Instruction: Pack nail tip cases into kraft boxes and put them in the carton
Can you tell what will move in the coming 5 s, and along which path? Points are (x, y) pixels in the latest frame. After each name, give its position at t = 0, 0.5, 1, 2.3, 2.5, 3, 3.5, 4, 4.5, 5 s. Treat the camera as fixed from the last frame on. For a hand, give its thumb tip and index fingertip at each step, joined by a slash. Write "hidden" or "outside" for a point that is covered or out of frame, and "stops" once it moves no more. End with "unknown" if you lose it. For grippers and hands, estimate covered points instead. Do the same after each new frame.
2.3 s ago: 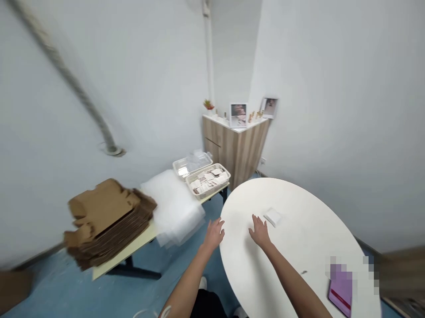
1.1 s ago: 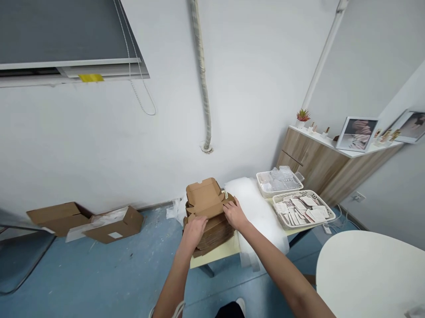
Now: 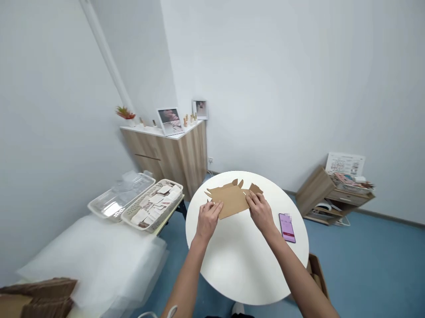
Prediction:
kraft cardboard mailer box: (230, 199) (245, 230) (241, 231) (241, 228) (242, 230) (241, 232) (240, 230) stops
left hand: (214, 211)/(223, 202) (232, 244)/(241, 241) (225, 253)/(229, 244) (243, 252)/(249, 237) (243, 251)/(245, 227) (240, 255)/(244, 230) (241, 256)/(244, 227) (241, 257)/(244, 229) (241, 258)/(241, 229) (223, 236)/(224, 223)
right hand: (252, 202)/(243, 194) (263, 251)/(255, 244) (255, 255)/(250, 255) (253, 226)/(252, 228) (254, 229)/(252, 231) (263, 237)/(263, 244) (258, 241)/(259, 244) (252, 246)/(253, 246) (240, 255)/(240, 230) (240, 259)/(240, 228)

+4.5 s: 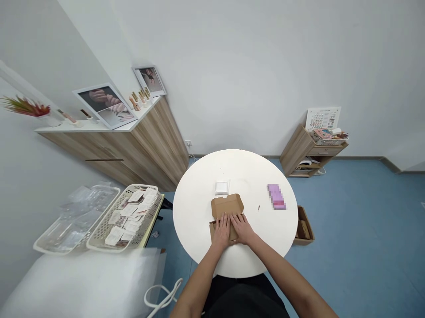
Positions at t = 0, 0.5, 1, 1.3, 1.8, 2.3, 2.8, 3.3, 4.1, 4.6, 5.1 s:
kraft cardboard mailer box: (228, 216) (227, 219) (226, 219) (228, 218) (228, 218) (228, 218) (226, 218) (218, 225) (206, 212) (230, 204) (231, 206)
white foam-wrapped nail tip case: (222, 187) (222, 187) (222, 187) (222, 187) (222, 187) (222, 187) (222, 187) (220, 187) (219, 184) (235, 215) (237, 218)
left hand: (236, 241)/(231, 216) (213, 229)/(212, 216) (209, 229)/(214, 222) (214, 229)/(213, 220) (218, 226)/(217, 224) (217, 228)/(217, 227) (231, 240)/(226, 216) (227, 253)/(213, 224) (219, 230)/(202, 212) (237, 230)/(226, 205) (237, 230)/(233, 210)

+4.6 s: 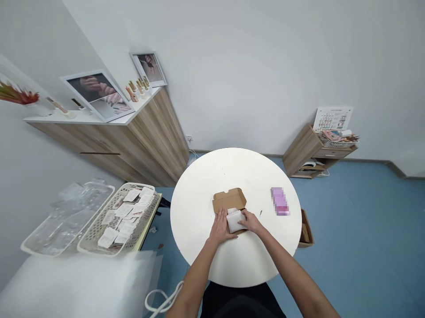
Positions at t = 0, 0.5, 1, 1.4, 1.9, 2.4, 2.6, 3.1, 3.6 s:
kraft cardboard mailer box: (230, 208) (232, 210) (234, 209) (235, 204) (235, 206) (237, 208) (239, 214) (238, 218) (237, 223)
left hand: (237, 237)/(227, 209) (237, 236)/(234, 215) (237, 233)/(235, 213) (237, 227)/(234, 208) (219, 192)/(221, 193) (225, 196)/(221, 190) (226, 205)/(227, 199) (225, 231)/(229, 216) (227, 238)/(225, 222)
right hand: (240, 222)/(240, 216) (246, 218)/(247, 213) (250, 218)/(250, 219) (247, 210)/(250, 212) (249, 188)/(246, 192) (249, 191)/(247, 191) (251, 201)/(247, 198) (256, 228)/(249, 215) (253, 235)/(249, 220)

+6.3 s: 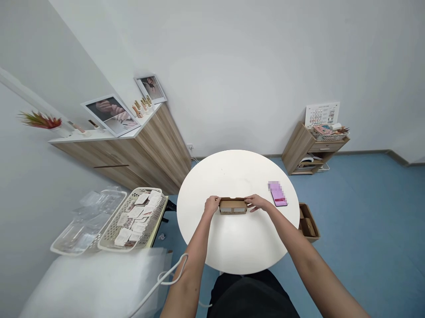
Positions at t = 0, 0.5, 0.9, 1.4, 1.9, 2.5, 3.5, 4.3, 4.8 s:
kraft cardboard mailer box: (233, 206) (233, 206) (233, 208) (232, 208) (232, 208) (243, 214) (347, 247) (306, 218) (307, 220)
left hand: (220, 197)/(221, 200) (220, 202)/(221, 200) (218, 208)/(222, 203) (219, 219)/(222, 206) (218, 219)/(222, 206) (230, 217)/(237, 210) (338, 239)/(345, 240) (303, 225)/(304, 218) (309, 230)/(309, 227)
right hand: (243, 201)/(241, 202) (243, 203)/(242, 200) (246, 207)/(242, 200) (248, 217)/(245, 202) (250, 217)/(243, 203) (259, 222)/(254, 213) (360, 260)/(358, 253) (308, 225)/(310, 220) (313, 227)/(310, 224)

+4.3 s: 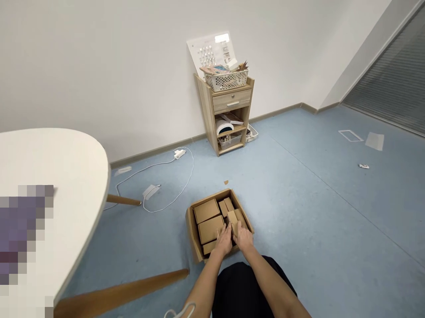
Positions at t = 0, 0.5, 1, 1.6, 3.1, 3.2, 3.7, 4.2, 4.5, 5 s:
kraft cardboard mailer box: (233, 222) (230, 228) (207, 286) hidden hidden hidden hidden hidden hidden hidden
left hand: (229, 240)/(231, 223) (232, 251)/(235, 241) unknown
right hand: (237, 235)/(238, 223) (239, 239)/(236, 233) (214, 303)/(214, 303) unknown

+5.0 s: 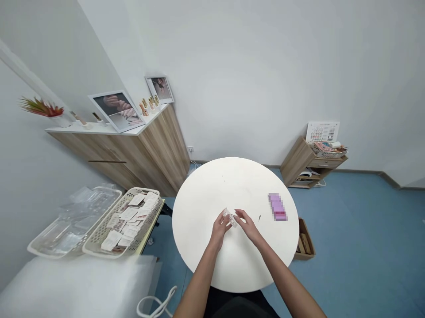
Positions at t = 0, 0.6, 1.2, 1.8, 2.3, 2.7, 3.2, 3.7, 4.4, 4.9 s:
clear hinged plastic case: (230, 217) (224, 224) (225, 224) (228, 227) (224, 232) stops
card of nail tips: hidden hidden hidden hidden hidden hidden hidden (120, 244) (109, 242) (187, 225)
left hand: (228, 214)/(228, 208) (224, 219)/(225, 214) (215, 219)/(216, 218) (209, 228)/(210, 222) (136, 230)/(139, 225) (122, 248)/(123, 246) (119, 249)/(118, 249) (124, 243)/(115, 236) (111, 236)/(109, 239) (184, 217)/(184, 220)
right hand: (234, 216)/(234, 212) (227, 224)/(221, 217) (236, 221)/(235, 225) (239, 223)/(239, 220) (191, 219)/(190, 217) (177, 219)/(175, 216) (172, 221)/(169, 219) (169, 226)/(166, 224) (140, 233)/(137, 226) (192, 218)/(193, 217)

